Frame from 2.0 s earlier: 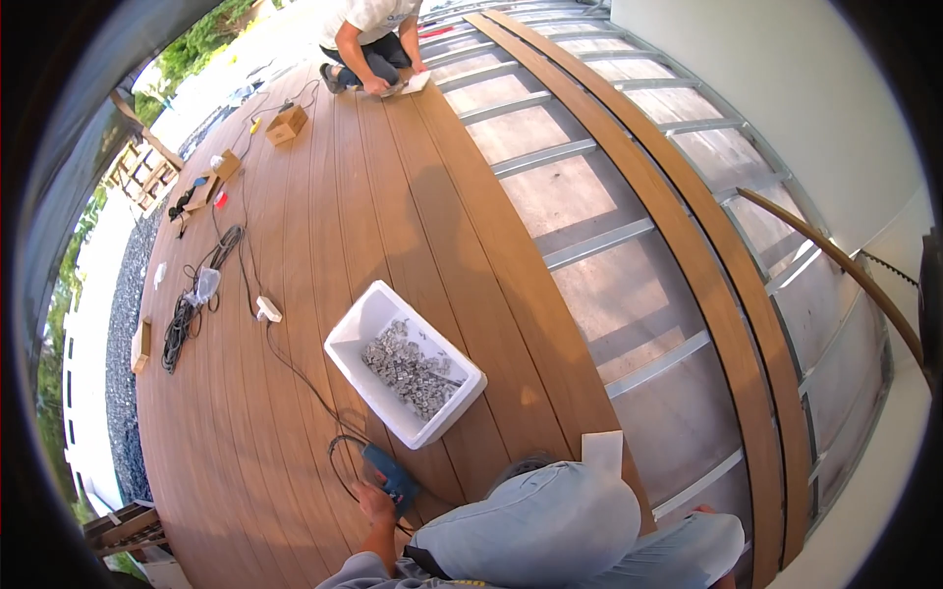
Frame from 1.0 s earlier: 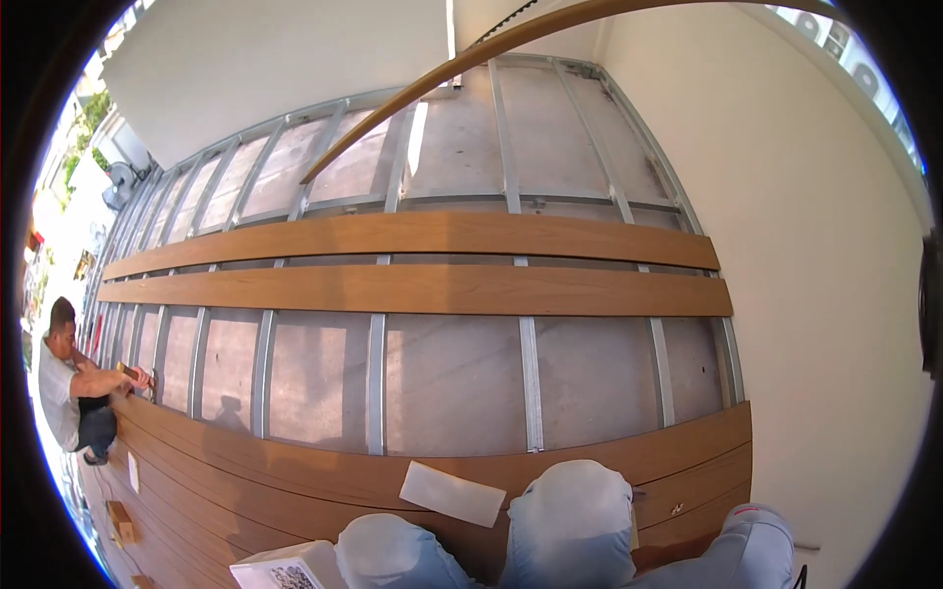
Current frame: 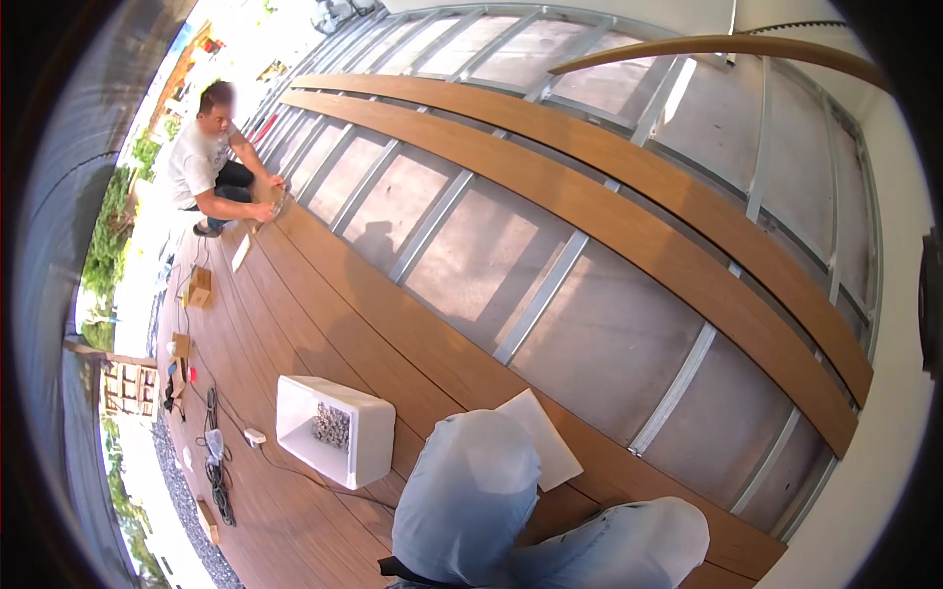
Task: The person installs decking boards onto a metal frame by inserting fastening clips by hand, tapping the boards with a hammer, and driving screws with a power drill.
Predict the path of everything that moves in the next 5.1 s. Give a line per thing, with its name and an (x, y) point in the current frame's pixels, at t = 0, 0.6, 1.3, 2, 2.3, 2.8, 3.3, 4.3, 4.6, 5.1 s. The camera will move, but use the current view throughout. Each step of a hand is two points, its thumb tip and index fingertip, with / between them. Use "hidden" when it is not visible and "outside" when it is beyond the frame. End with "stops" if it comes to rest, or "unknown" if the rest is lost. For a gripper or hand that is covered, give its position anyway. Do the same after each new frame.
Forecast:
blue corded power drill: hidden outside (709, 564) (653, 534) (653, 531) (650, 523) (664, 511) (653, 490) (656, 487) (654, 481)
small screw: hidden hidden (539, 447) (582, 474) (587, 476) (608, 480) (632, 456) stops
left hand: (411, 487)/(410, 488) (366, 558)/(370, 561) (548, 441)/(553, 441) (587, 465)/(594, 462) (588, 465)/(597, 464) (605, 468)/(613, 465) (614, 445)/(627, 437) (528, 357)/(531, 354) (526, 366)/(529, 364) (521, 367)/(525, 364)
right hand: (632, 553)/(635, 546) outside outside/(693, 588) (637, 585)/(643, 565) (641, 581)/(641, 569) (643, 574)/(675, 531) (658, 557)/(690, 517) (652, 527)/(679, 484) (660, 522)/(681, 481) (657, 516)/(680, 474)

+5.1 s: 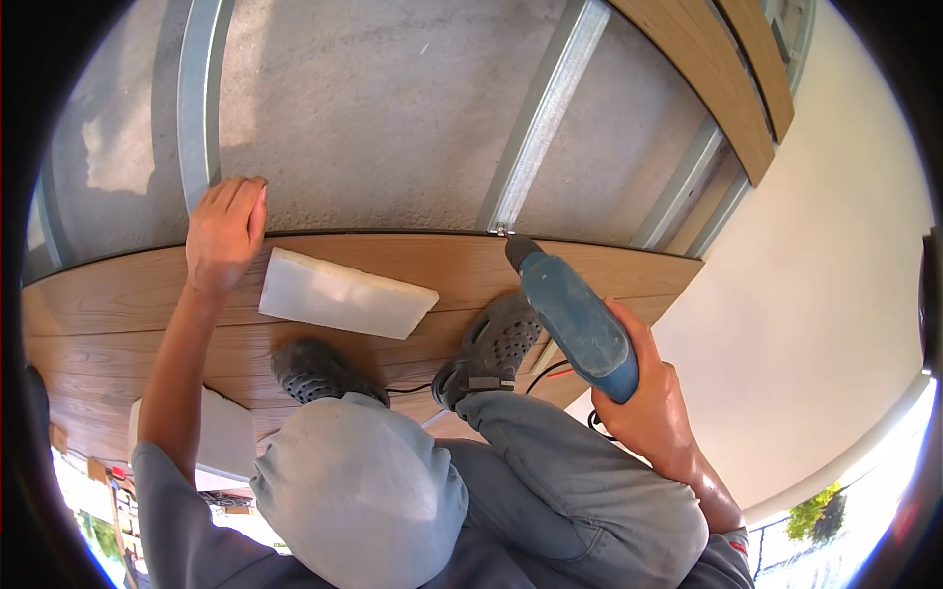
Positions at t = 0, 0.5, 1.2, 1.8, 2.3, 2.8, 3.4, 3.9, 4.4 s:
blue corded power drill: (575, 315) (569, 313) (567, 315) (566, 317) (570, 493) (669, 503) (630, 408) (626, 412) (549, 423)
left hand: (255, 193)/(259, 182) (257, 192)/(262, 183) (262, 199)/(266, 186) (258, 189)/(262, 183) (261, 183)/(262, 179) (283, 168)/(270, 171) (240, 224)/(241, 196) (241, 220)/(240, 184) (294, 269)/(279, 238)
right hand: (600, 381)/(616, 301) (598, 380)/(616, 296) (600, 380)/(615, 298) (599, 370)/(615, 296) (582, 366)/(602, 297) (656, 389)/(655, 361) (589, 358)/(567, 344) (545, 355)/(539, 352) (577, 319)/(579, 320)

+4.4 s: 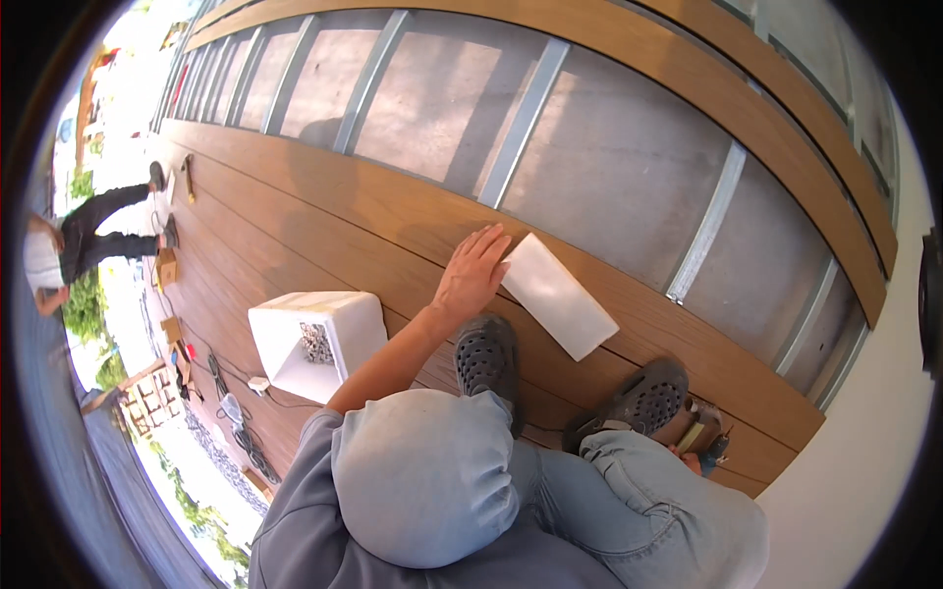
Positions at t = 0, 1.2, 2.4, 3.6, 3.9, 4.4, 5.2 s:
claw hammer with yellow-green handle: (695, 430) (684, 353) (699, 356) (603, 257) (532, 170) (490, 167) (527, 206)
metal decking clip: hidden hidden (262, 336) (480, 200) (471, 201) stops
left hand: (507, 264)/(509, 238) (291, 353)/(285, 356) (268, 337)/(264, 338) (457, 190)/(473, 194) (426, 168)/(436, 160) (409, 170)/(413, 163) (410, 176)/(416, 168)
right hand: (657, 456)/(658, 459) (663, 366)/(680, 358) (712, 376)/(716, 361) (611, 296)/(622, 284) (556, 194)/(565, 196) (527, 184)/(531, 191) (542, 230)/(541, 229)

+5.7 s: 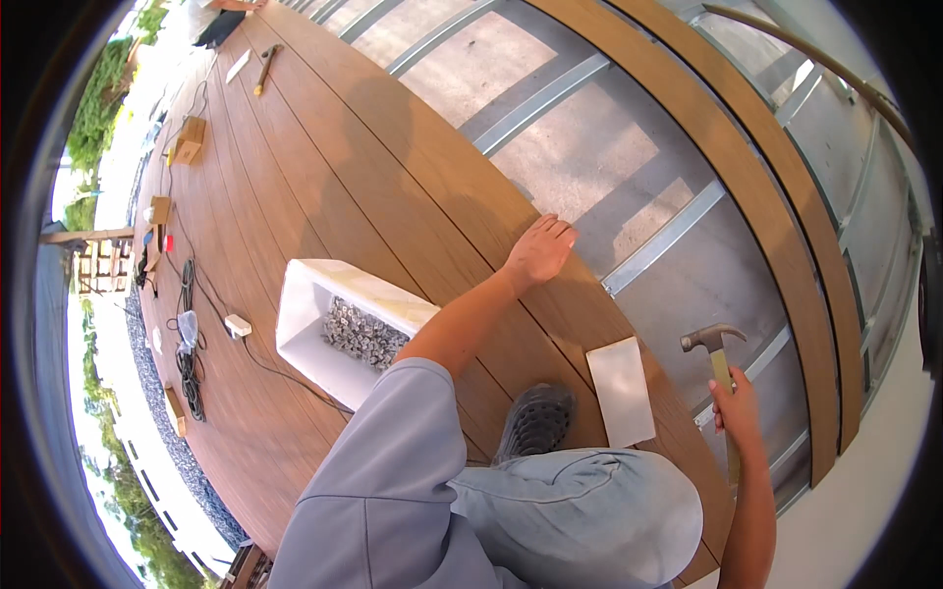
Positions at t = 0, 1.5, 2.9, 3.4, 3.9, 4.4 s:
claw hammer with yellow-green handle: (718, 361) (733, 487) (686, 546) stops
metal decking clip: hidden (319, 308) (732, 496) (737, 487) (740, 492) (737, 496)
metal decking clip: hidden (318, 306) (739, 496) (746, 483) (746, 493) (744, 498)
left hand: (572, 242)/(574, 236) (319, 303)/(322, 304) (725, 484)/(721, 481) (734, 468)/(730, 466) (732, 475)/(737, 475) (729, 476)/(734, 479)
right hand: (713, 383)/(717, 373) (728, 504)/(738, 495) (680, 551)/(675, 546) stops

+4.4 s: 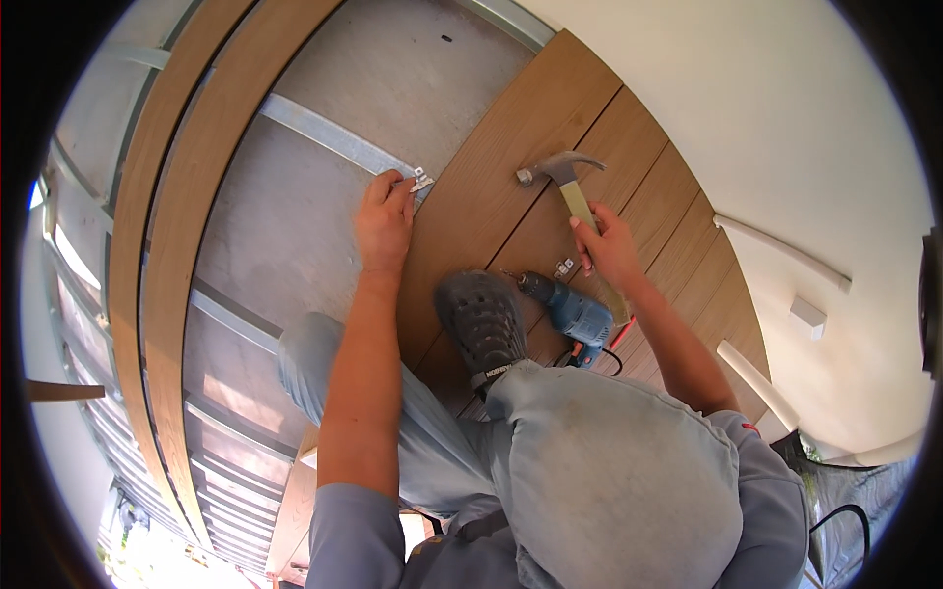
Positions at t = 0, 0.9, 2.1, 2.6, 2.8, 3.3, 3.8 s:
claw hammer with yellow-green handle: (572, 193) (488, 125) (457, 77) (619, 124) (642, 90) outside (543, 10)
metal decking clip: (418, 174) (398, 178) (363, 164) (495, 57) (526, 30) (545, 38) (547, 36)
left hand: (409, 192)/(411, 180) (397, 187)/(394, 190) (370, 175)/(365, 167) (488, 69)/(484, 71) (527, 42)/(523, 43) (546, 51)/(546, 51) (539, 81)/(525, 90)
right hand: (573, 221)/(571, 212) (510, 150)/(517, 145) (481, 85)/(493, 85) (629, 142)/(633, 137) (653, 107)/(659, 103) outside (561, 13)/(579, 9)

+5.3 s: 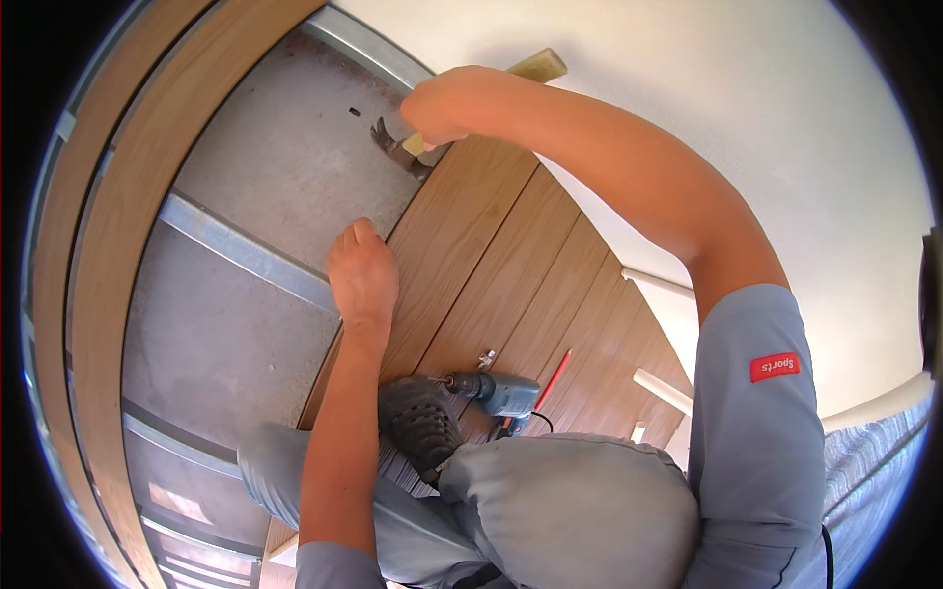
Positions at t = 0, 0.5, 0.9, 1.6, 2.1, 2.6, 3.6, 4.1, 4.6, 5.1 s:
claw hammer with yellow-green handle: (415, 144) (390, 136) (403, 121) (457, 340) (368, 355) (343, 298) (207, 509) (213, 581) (231, 573) outside
metal decking clip: (486, 358) (486, 358) (486, 358) (400, 353) (319, 345) (190, 571) (251, 585) stops
left hand: (372, 237)/(371, 238) (371, 234)/(369, 235) (374, 228)/(371, 229) (483, 352)/(486, 345) (314, 350)/(308, 335) (189, 567)/(188, 550) (247, 588)/(247, 586) (243, 571)/(243, 571) (243, 574)/(243, 573) outside
right hand: (439, 146)/(455, 132) (400, 132)/(424, 116) (431, 136)/(448, 117) (454, 376)/(469, 362) (380, 399)/(389, 370) (349, 336)/(363, 330) (247, 525)/(234, 515) outside (249, 582)/(233, 574) outside/(225, 581)

